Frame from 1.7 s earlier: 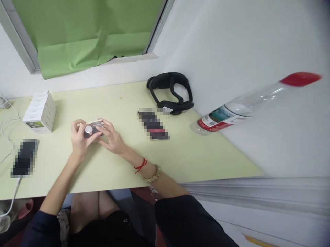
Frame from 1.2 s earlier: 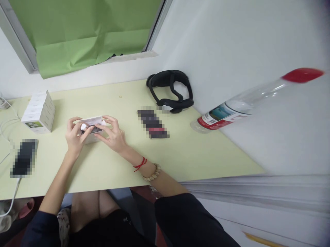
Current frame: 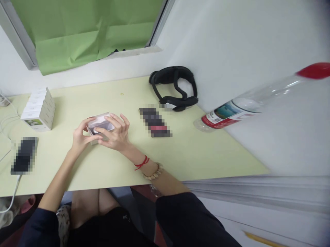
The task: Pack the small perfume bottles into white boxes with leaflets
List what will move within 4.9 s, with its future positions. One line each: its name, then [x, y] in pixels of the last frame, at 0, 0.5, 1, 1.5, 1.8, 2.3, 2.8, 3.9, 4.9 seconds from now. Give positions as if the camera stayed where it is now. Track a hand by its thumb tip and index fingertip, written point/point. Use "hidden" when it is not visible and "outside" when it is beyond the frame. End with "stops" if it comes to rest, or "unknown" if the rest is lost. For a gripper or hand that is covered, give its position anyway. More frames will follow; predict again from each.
white perfume box: [100, 128] [98, 129] [99, 130] [99, 131] [99, 130] [99, 131] [99, 131] [100, 132] [83, 133]
left hand: [103, 137]/[95, 120] [97, 130]/[93, 122] [92, 126]/[96, 125] [94, 128]/[93, 126] [93, 128]/[93, 126] [95, 131]/[97, 127] [91, 131]/[97, 128] [100, 133]/[100, 131] unknown
right hand: [93, 138]/[94, 129] [101, 130]/[99, 124] [108, 124]/[102, 121] [109, 125]/[103, 123] [109, 125]/[104, 124] [107, 128]/[102, 126] [108, 121]/[104, 122] [102, 126]/[98, 128] [90, 145]/[87, 123]

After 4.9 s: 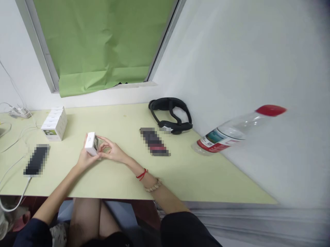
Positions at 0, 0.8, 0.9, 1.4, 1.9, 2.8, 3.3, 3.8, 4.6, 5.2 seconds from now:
white perfume box: [92, 144] [52, 139] [53, 139] [52, 138] [54, 139] [59, 140] [72, 141] [83, 138] [87, 138] [93, 135]
white perfume box: [52, 133] [52, 133] [52, 133] [52, 133] [52, 133] [60, 132] [73, 135] [82, 132] [83, 134] [86, 134]
white perfume box: [52, 124] [52, 124] [52, 124] [52, 124] [52, 124] [61, 126] [75, 128] [82, 126] [81, 129] [80, 132]
white perfume box: [54, 121] [54, 121] [54, 121] [54, 121] [54, 121] [61, 121] [66, 123] stops
right hand: [97, 155]/[96, 136] [98, 154]/[95, 149] [98, 154]/[95, 150] [98, 153]/[95, 150] [95, 152]/[93, 147] [76, 150]/[79, 132] [73, 149]/[82, 127] [79, 145]/[87, 126] [87, 143]/[87, 132] [86, 146]/[98, 123]

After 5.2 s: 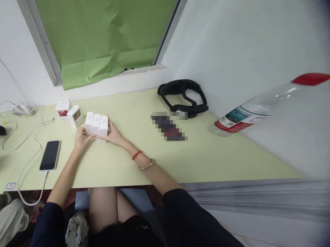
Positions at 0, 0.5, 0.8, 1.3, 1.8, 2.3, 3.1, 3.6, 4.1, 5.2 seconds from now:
white perfume box: [75, 117] [75, 117] [74, 116] [83, 127] [83, 125] [84, 127] stops
white perfume box with red picture: [63, 113] [63, 113] [63, 113] [63, 113] [63, 113] [63, 113] [63, 113] [63, 113] [61, 114] [70, 127]
left hand: [95, 135]/[87, 132] [75, 123]/[64, 118] [77, 124]/[74, 123] [85, 137]/[83, 135] [91, 130]/[82, 118] [93, 134]/[82, 119] [92, 131]/[89, 128] [65, 117]/[56, 111] [65, 115]/[59, 111] [71, 122]/[64, 118]
right hand: [97, 138]/[107, 114] [100, 137]/[104, 116] [100, 138]/[102, 116] [101, 138]/[103, 117] [99, 138]/[104, 114] [99, 137]/[103, 115] [96, 132]/[93, 125] [102, 128]/[107, 113] [107, 122]/[112, 109] [99, 130]/[105, 113]

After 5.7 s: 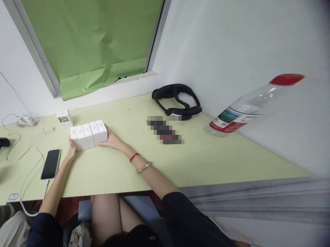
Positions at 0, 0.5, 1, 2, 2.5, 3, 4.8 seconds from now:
white perfume box: [103, 132] [103, 131] [106, 126] stops
white perfume box: [96, 134] [97, 132] [100, 127] stops
white perfume box: [89, 136] [91, 134] [93, 129] stops
white perfume box: [82, 137] [84, 135] [86, 129] stops
white perfume box with red picture: [75, 138] [77, 136] [80, 130] stops
white perfume box: [64, 119] [64, 119] [64, 119] [64, 119] [64, 116] [64, 125] [74, 132]
left hand: [72, 136]/[78, 133] [87, 146]/[78, 138] [88, 138]/[83, 132] [73, 124]/[59, 120] [72, 122]/[59, 119] [73, 126]/[61, 125] [70, 133]/[70, 131]
right hand: [98, 144]/[101, 122] [100, 144]/[99, 134] [102, 138]/[102, 129] [102, 138]/[106, 127] unknown

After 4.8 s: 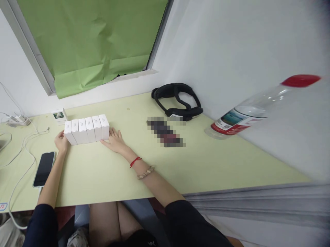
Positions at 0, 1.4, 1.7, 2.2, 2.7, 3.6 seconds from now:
white perfume box: [69, 133] [69, 133] [69, 133] [69, 133] [69, 133] [73, 138]
white perfume box with green floral picture: [60, 116] [55, 125] [56, 130] [61, 135] [62, 134] [68, 142]
left hand: [65, 134]/[65, 131] [63, 128]/[51, 127] [63, 136]/[56, 138] [68, 142]/[62, 142] [67, 139]/[59, 132] [74, 153]/[69, 143]
right hand: [101, 140]/[106, 129] [100, 140]/[105, 128] [100, 141]/[105, 129] [100, 141]/[105, 129] [101, 136]/[104, 125] [98, 132]/[102, 124]

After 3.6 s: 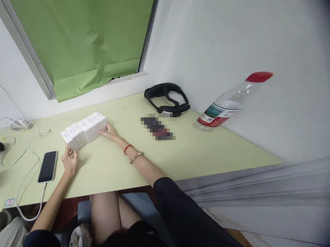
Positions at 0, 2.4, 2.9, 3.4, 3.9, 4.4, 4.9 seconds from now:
white perfume box: [101, 122] [81, 117] stops
white perfume box: [95, 126] [81, 121] stops
white perfume box: [90, 129] [81, 130] [81, 130] [73, 122] stops
white perfume box: [85, 132] [82, 134] [82, 134] [74, 126] stops
white perfume box with red picture: [79, 135] [83, 141] [82, 139] [76, 129] stops
white perfume box: [74, 138] [84, 149] [83, 146] [78, 133] [80, 136] stops
white perfume box with green floral picture: [69, 141] [81, 160] [83, 154] [82, 141] [88, 144] [102, 136] [103, 132]
left hand: [76, 151]/[71, 142] [67, 156]/[65, 140] [89, 160]/[76, 140] [85, 143]/[73, 135] [96, 149]/[86, 146] [91, 136]/[85, 135] [73, 119]/[74, 114]
right hand: [97, 131]/[100, 124] [93, 170]/[99, 139] unknown

